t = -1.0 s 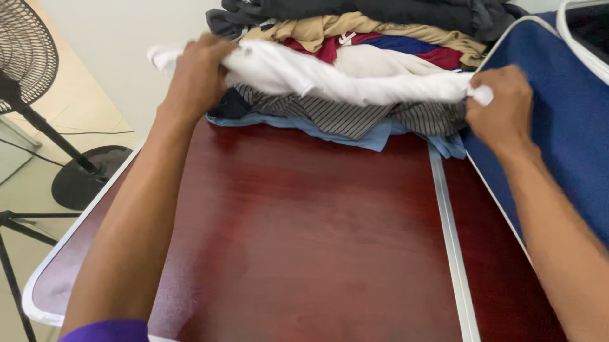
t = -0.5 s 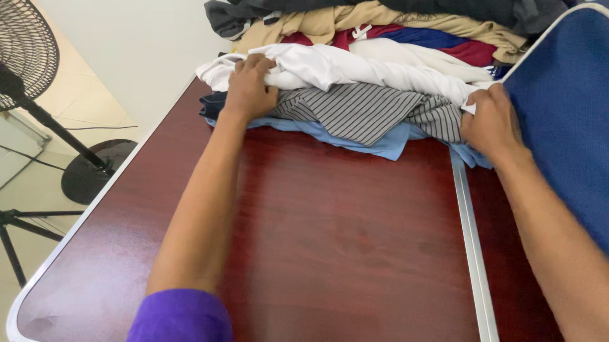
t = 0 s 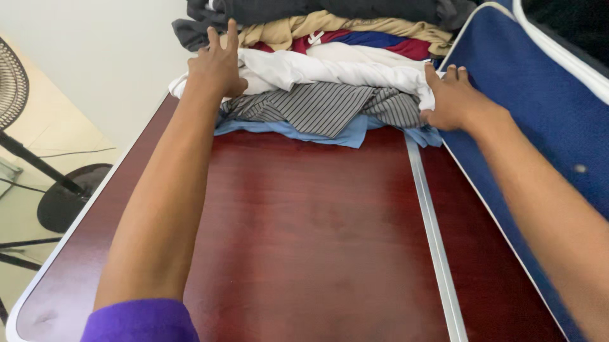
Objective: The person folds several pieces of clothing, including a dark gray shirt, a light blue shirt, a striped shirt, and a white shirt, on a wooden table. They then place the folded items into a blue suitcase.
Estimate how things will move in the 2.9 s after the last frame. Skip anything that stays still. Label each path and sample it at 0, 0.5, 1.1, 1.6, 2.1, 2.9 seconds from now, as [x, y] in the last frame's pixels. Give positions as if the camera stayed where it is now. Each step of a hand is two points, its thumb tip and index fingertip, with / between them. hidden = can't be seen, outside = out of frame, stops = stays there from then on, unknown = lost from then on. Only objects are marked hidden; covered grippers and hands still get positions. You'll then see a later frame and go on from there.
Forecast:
left hand: [240, 88]/[229, 21] outside outside outside outside outside
right hand: [423, 118]/[430, 65] outside outside outside outside unknown

